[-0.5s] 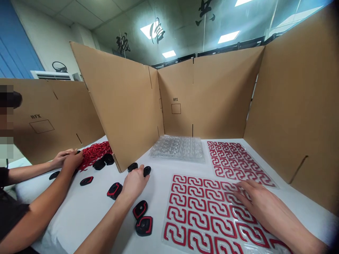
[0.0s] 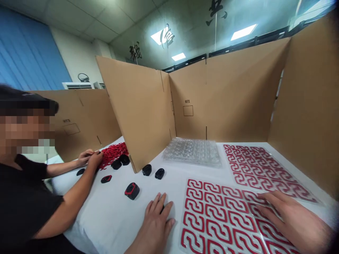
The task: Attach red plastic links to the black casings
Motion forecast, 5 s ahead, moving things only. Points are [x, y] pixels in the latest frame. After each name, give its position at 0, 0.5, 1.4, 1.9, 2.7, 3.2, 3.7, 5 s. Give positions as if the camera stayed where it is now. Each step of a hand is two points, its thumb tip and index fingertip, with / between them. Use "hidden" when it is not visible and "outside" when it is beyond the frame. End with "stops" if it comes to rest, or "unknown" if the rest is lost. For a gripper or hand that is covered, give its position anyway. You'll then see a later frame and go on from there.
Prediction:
black plastic casing: [162, 210] [167, 206] [229, 202] [231, 202] [229, 206] [227, 204] [228, 210] [219, 199]
red plastic link: [161, 211] [166, 206] [227, 198] [228, 203] [233, 208] [232, 206] [234, 213] [233, 203]
left hand: [170, 221]/[173, 206] [170, 209]/[168, 190] [231, 211]/[228, 192] [227, 199]/[229, 207] [227, 198]/[232, 210] [231, 204]/[236, 209] [232, 208]/[234, 218] [224, 206]/[230, 206]

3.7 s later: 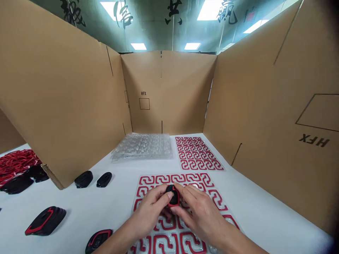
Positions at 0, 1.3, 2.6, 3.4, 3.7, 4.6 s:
black plastic casing: [172, 195] [166, 188] [173, 194] [169, 187] [171, 187] [169, 187]
red plastic link: [176, 196] [177, 187] [180, 188] [177, 190] [178, 190] [181, 184]
left hand: [175, 193]/[177, 201] [169, 192]/[175, 191] [171, 188]/[179, 192] [168, 184]/[175, 185] [170, 187]/[177, 185] [172, 194]/[172, 177]
right hand: [174, 208]/[171, 188] [179, 194]/[177, 182] [182, 190]/[180, 203] [179, 199]/[178, 184] [181, 197]/[179, 184] [180, 184]/[183, 197]

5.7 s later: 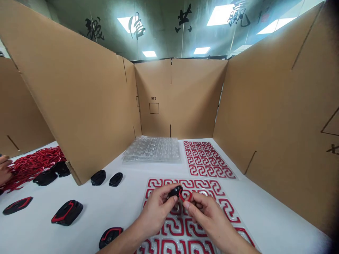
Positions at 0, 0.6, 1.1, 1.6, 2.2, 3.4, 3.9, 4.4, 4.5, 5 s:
black plastic casing: [175, 192] [173, 195] [173, 195] [172, 195] [175, 197] [175, 203] [183, 204] [171, 193] [168, 189] [175, 201]
red plastic link: [186, 198] [182, 199] [184, 197] [186, 195] [186, 194] [183, 193] [187, 197] [176, 192] [171, 186] [183, 202]
left hand: [181, 198]/[183, 186] [180, 197]/[185, 194] [180, 199]/[183, 192] [178, 194]/[179, 194] [178, 190]/[180, 197] [181, 194]/[184, 202] [184, 196]/[189, 204] [173, 184]/[174, 191] [169, 182]/[171, 188] [180, 191]/[181, 201]
right hand: [182, 202]/[187, 214] [186, 205]/[184, 203] [189, 201]/[181, 201] [191, 191]/[186, 199] [190, 191]/[190, 203] [190, 192]/[186, 193] [191, 192]/[188, 195] [192, 187]/[187, 180] [192, 186]/[185, 182] [185, 198]/[178, 193]

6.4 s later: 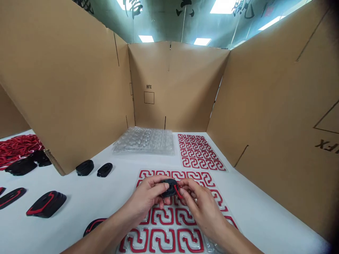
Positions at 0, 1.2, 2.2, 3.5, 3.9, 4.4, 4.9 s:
red plastic link: [179, 192] [181, 188] [180, 183] [181, 185] [182, 190] [181, 191] [183, 181]
left hand: [172, 186]/[176, 185] [171, 187]/[172, 185] [168, 186]/[171, 185] [179, 202]/[178, 190] [178, 200]/[176, 190] [177, 196]/[174, 188] [169, 180]/[169, 184]
right hand: [181, 189]/[176, 188] [180, 184]/[179, 195] [180, 186]/[177, 185] [179, 190]/[178, 184] [179, 189]/[178, 192] [179, 192]/[178, 189] [184, 183]/[184, 195]

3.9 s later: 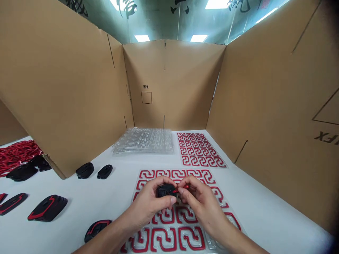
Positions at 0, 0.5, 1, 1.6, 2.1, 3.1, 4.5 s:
black plastic casing: [166, 190] [164, 188] [163, 188] [154, 189] [161, 182] [164, 188] [166, 190]
red plastic link: [181, 188] [180, 189] [182, 179] [184, 180] [182, 181] [180, 185] [182, 185]
left hand: [178, 199]/[175, 189] [176, 195]/[173, 186] [168, 179]/[168, 183] [161, 173]/[158, 187] [170, 186]/[169, 174] [161, 174]/[176, 198] [165, 177]/[180, 196]
right hand: [179, 188]/[178, 190] [178, 190]/[177, 187] [183, 181]/[184, 193] [187, 179]/[184, 188] [185, 183]/[184, 187] [184, 181]/[183, 190] [184, 179]/[183, 189]

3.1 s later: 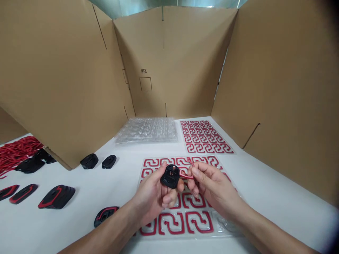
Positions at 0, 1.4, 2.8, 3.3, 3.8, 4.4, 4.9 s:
black plastic casing: [170, 176] [172, 178] [176, 182] [174, 179] stops
left hand: [167, 162]/[183, 186] [170, 165]/[188, 184] [188, 190]/[183, 178] [185, 184]/[185, 177] [184, 182]/[184, 179] [181, 178]/[181, 177] [181, 178]/[183, 179]
right hand: [192, 168]/[191, 178] [192, 166]/[191, 177] [187, 175]/[187, 178] [186, 174]/[185, 175] stops

